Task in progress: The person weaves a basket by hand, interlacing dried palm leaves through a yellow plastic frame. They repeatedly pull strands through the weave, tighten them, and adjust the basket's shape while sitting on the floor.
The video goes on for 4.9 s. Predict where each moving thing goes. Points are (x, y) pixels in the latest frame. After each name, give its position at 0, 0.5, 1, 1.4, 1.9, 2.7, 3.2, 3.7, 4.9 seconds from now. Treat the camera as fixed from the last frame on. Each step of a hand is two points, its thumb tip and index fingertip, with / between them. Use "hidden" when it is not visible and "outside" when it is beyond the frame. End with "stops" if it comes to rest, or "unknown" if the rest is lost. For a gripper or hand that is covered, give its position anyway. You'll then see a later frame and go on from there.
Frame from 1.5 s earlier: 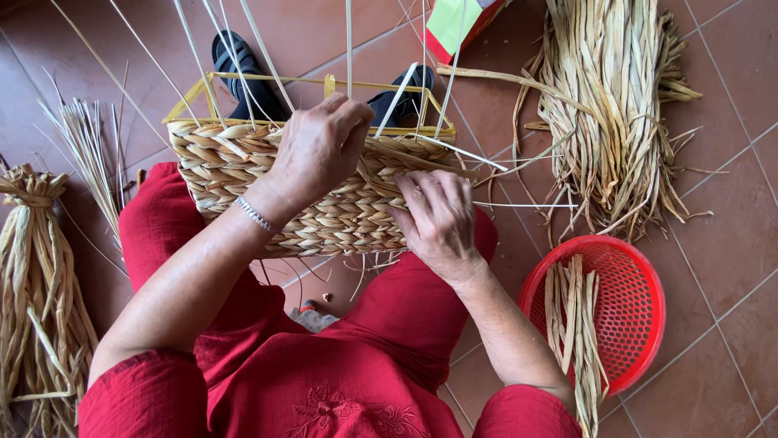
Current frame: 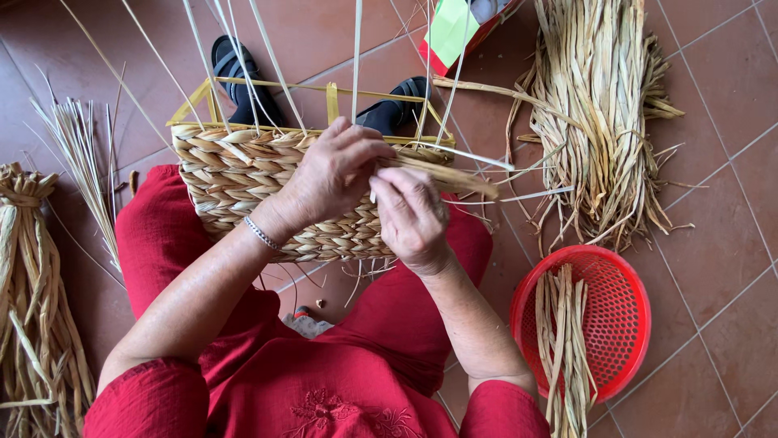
dried palm leaf weaving strands: (435, 172) (400, 151) (400, 161) (437, 163) (430, 181) (435, 107) (440, 154) (425, 163) (457, 156)
left hand: (374, 168)/(386, 149) (367, 178)/(375, 164) (379, 131)/(371, 123) (378, 137)/(383, 111) (381, 155)/(388, 142) (400, 136)/(394, 121) (414, 164)/(418, 147) (386, 174)/(392, 162) (411, 168)/(434, 137)
right hand: (377, 186)/(374, 175) (399, 154)/(428, 152) (406, 170)/(430, 183) (474, 179)/(489, 177) (448, 193)/(458, 188) (460, 129)/(449, 122) (448, 161)/(459, 131) (434, 146)/(462, 155) (502, 158)/(511, 152)

